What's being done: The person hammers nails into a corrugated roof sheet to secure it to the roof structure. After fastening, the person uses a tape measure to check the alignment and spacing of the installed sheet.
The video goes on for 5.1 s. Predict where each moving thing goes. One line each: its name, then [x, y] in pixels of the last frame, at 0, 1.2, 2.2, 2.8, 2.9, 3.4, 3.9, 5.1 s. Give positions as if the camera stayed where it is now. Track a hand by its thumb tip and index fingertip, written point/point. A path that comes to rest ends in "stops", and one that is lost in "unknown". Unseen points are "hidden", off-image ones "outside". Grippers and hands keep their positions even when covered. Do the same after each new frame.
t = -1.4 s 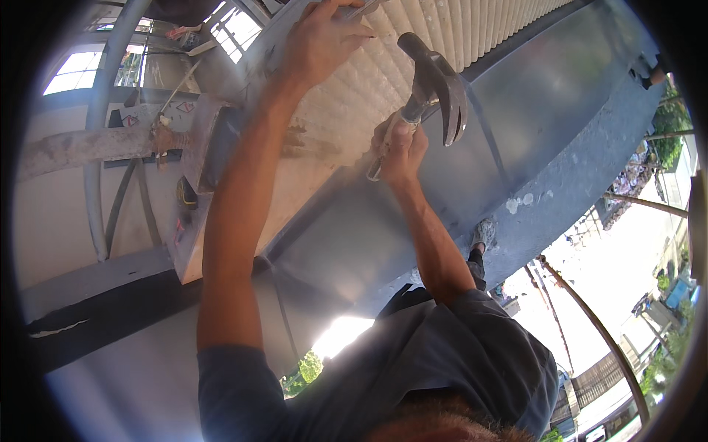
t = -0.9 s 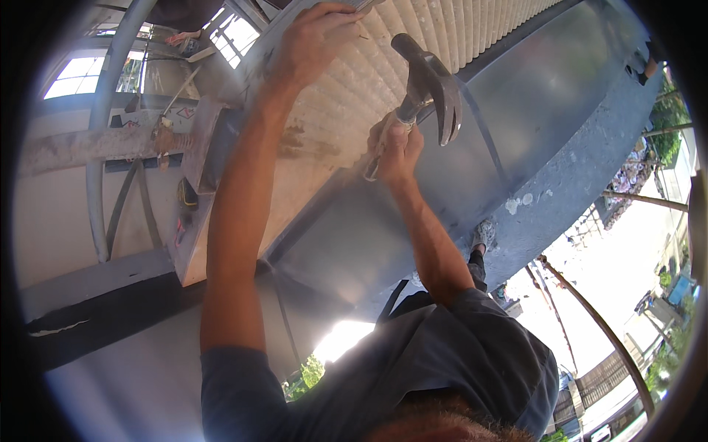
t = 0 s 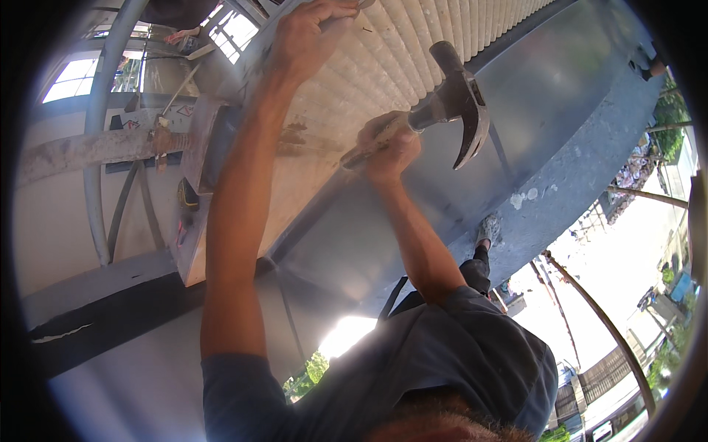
claw hammer: [420, 117] [384, 84] [400, 109] [386, 81] [395, 82] [540, 225] [568, 257] [558, 238]
left hand: [344, 24]/[349, 14] [343, 18]/[349, 7] [348, 17]/[353, 6] [330, 17]/[354, 6] [326, 19]/[351, 6] [315, 21]/[321, 3] [274, 57]/[268, 53] [351, 21]/[345, 14]
right hand: [404, 125]/[373, 125] [385, 94]/[356, 112] [384, 107]/[358, 121] [385, 97]/[361, 116] [396, 90]/[372, 111] [535, 234]/[537, 238] [562, 260]/[564, 265] [552, 251]/[556, 252]

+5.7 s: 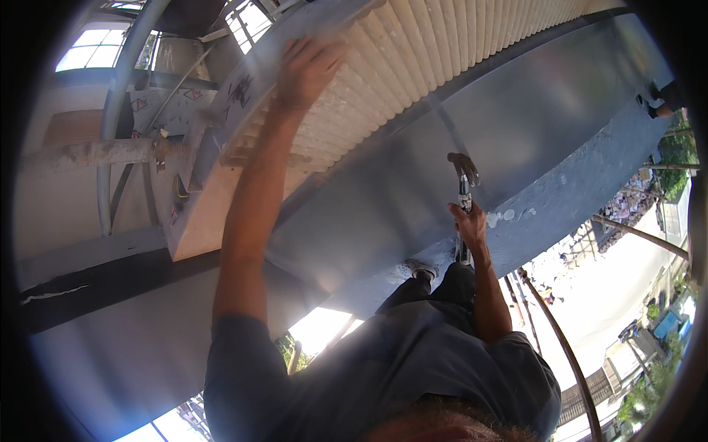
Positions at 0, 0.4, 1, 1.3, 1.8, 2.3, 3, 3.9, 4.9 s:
claw hammer: [465, 199] [395, 126] [380, 96] [380, 96] [379, 95] [390, 102] [386, 91] [385, 92] [393, 93]
left hand: [340, 51]/[344, 44] [346, 46]/[347, 38] [346, 46]/[349, 38] [345, 45]/[347, 38] [347, 43]/[336, 26] [345, 42]/[333, 28] [346, 43]/[345, 33] [344, 42]/[345, 35] [315, 36]/[330, 27]
right hand: [453, 205]/[459, 210] [377, 135]/[379, 141] [371, 104]/[363, 119] [371, 102]/[365, 119] [371, 102]/[364, 118] [377, 107]/[371, 116] [377, 102]/[371, 116] [374, 99]/[373, 116] [383, 101]/[373, 119]

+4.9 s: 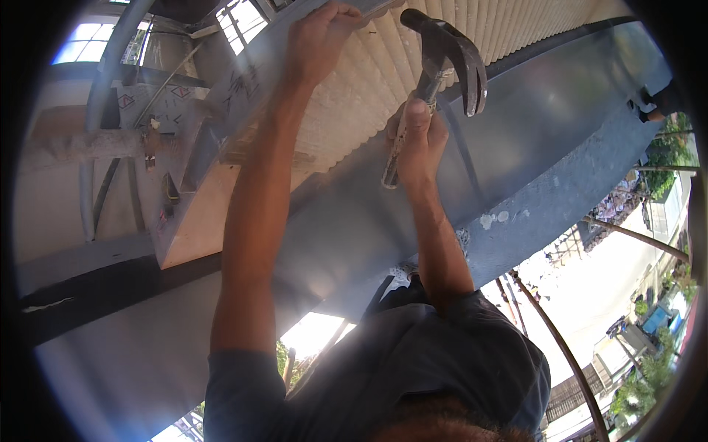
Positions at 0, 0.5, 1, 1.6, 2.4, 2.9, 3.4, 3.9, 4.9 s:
claw hammer: [425, 91] [428, 111] [399, 90] [397, 90] [403, 96] [406, 96] [396, 93] [448, 134] [569, 92]
left hand: [334, 24]/[352, 16] [335, 18]/[350, 12] [334, 19]/[348, 12] [334, 16]/[347, 11] [334, 19]/[351, 13] [335, 20]/[352, 14] [337, 19]/[353, 12] [325, 22]/[336, 1] [248, 69]/[244, 61]
right hand: [419, 98]/[397, 118] [412, 114]/[391, 119] [395, 97]/[380, 118] [397, 98]/[380, 118] [398, 96]/[385, 115] [396, 102]/[383, 113] [392, 98]/[381, 111] [437, 134]/[432, 145] [573, 103]/[573, 98]

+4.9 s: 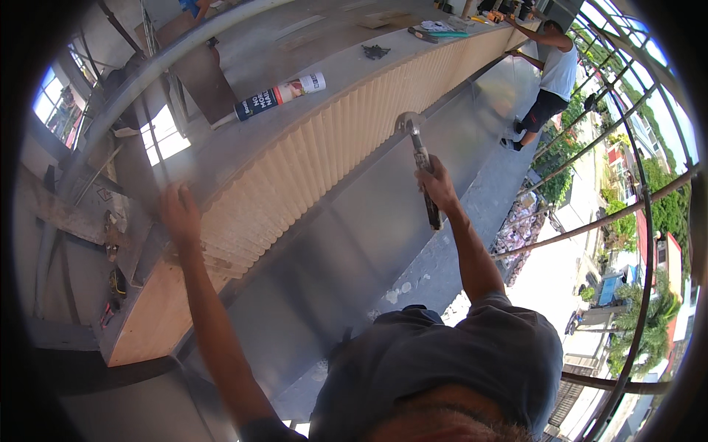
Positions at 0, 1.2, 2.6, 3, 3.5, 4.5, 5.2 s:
claw hammer: [423, 164] [363, 80] [377, 78] stops
yellow and black tape measure: [117, 283] [117, 283] [155, 326] [315, 371] [322, 342] [358, 335] [244, 315]
left hand: [184, 187]/[180, 180] [192, 186]/[189, 179] [133, 326]/[135, 306] [298, 374]/[306, 359] [314, 352]/[303, 340] [212, 394]/[209, 392] [185, 342]/[185, 343]
right hand: [421, 172]/[422, 167] [301, 76]/[301, 64] [248, 141]/[249, 134] [321, 381]/[287, 377] [327, 364]/[308, 345] [355, 328]/[351, 313] [195, 361]/[184, 345]

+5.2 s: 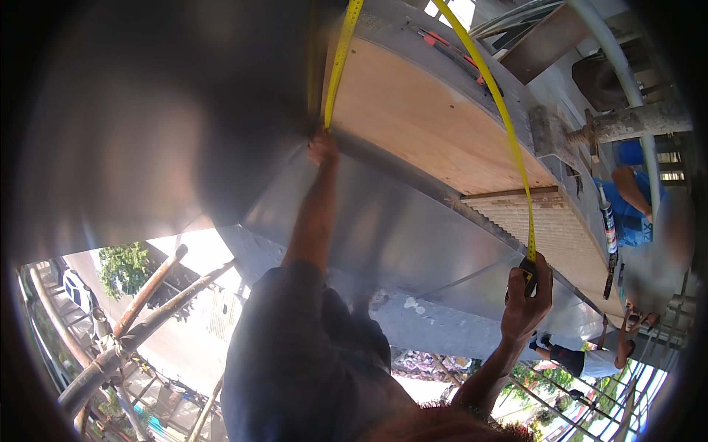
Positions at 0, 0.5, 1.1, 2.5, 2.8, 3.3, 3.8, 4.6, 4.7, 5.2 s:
yellow and black tape measure: [524, 278] [531, 282] [535, 277] [534, 280] [523, 290] [454, 368] [455, 360] [503, 345] [509, 340] [521, 323]
left hand: [326, 129]/[322, 128] [330, 124]/[327, 121] [331, 125]/[326, 122] [330, 125]/[327, 123] [330, 128]/[328, 126] [328, 151]/[323, 142] [332, 116]/[326, 106] [453, 198]/[449, 192] [453, 196]/[450, 190] [449, 189]/[446, 184]
right hand: [518, 272]/[530, 254] [523, 276]/[536, 259] [525, 272]/[540, 253] [523, 275]/[538, 257] [517, 289]/[527, 272] [450, 354]/[452, 347] [453, 335]/[452, 329] [508, 343]/[515, 336] [513, 339]/[522, 332] [526, 322]/[533, 314]

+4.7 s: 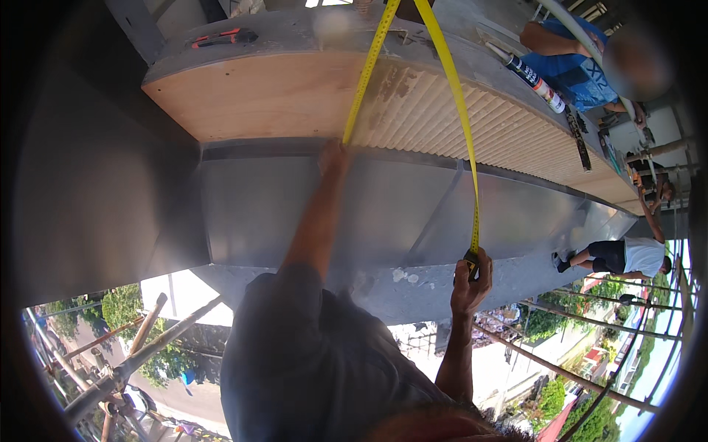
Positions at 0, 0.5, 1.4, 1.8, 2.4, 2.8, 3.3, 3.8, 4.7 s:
yellow and black tape measure: [471, 264] [482, 238] [482, 238] [487, 240] [487, 238] [487, 237] [486, 291] [406, 287] [380, 291]
left hand: [345, 144]/[341, 140] [343, 140]/[339, 137] [341, 140]/[337, 139] [341, 143]/[337, 139] [343, 142]/[338, 140] [344, 140]/[340, 139] [259, 156]/[255, 152] [173, 100]/[172, 96] [149, 91]/[160, 82]
right hand: [463, 259]/[474, 247] [476, 232]/[483, 218] [475, 231]/[481, 218] [479, 234]/[485, 221] [480, 231]/[489, 217] [481, 231]/[490, 217] [484, 282]/[485, 274] [415, 268]/[414, 261] [380, 282]/[385, 273]

